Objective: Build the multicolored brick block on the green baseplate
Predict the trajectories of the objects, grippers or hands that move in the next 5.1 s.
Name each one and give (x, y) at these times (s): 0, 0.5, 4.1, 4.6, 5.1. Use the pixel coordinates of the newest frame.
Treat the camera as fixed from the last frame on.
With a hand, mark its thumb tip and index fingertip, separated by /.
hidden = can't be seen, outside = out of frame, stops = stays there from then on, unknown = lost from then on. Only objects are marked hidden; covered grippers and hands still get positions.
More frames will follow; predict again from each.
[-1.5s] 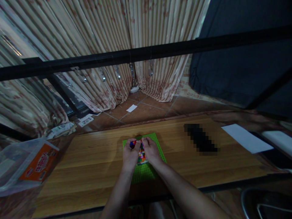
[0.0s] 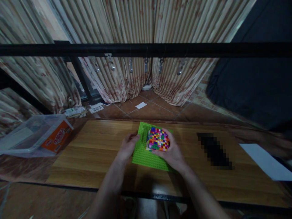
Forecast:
multicolored brick block: (158, 140) (153, 144) (155, 146) stops
left hand: (141, 136)/(140, 136) (141, 144)/(141, 142) unknown
right hand: (153, 151)/(162, 129) (153, 155)/(160, 129) (184, 177)/(180, 166) (160, 135)/(158, 131) (157, 137)/(156, 134)

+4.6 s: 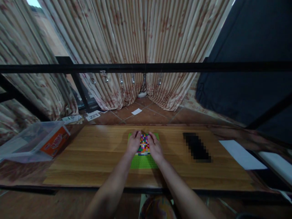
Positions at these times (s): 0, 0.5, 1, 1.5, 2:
left hand: (140, 131)/(141, 132) (142, 134)/(141, 138) (138, 134)/(141, 134) (139, 136)/(142, 136) (145, 136)/(144, 137)

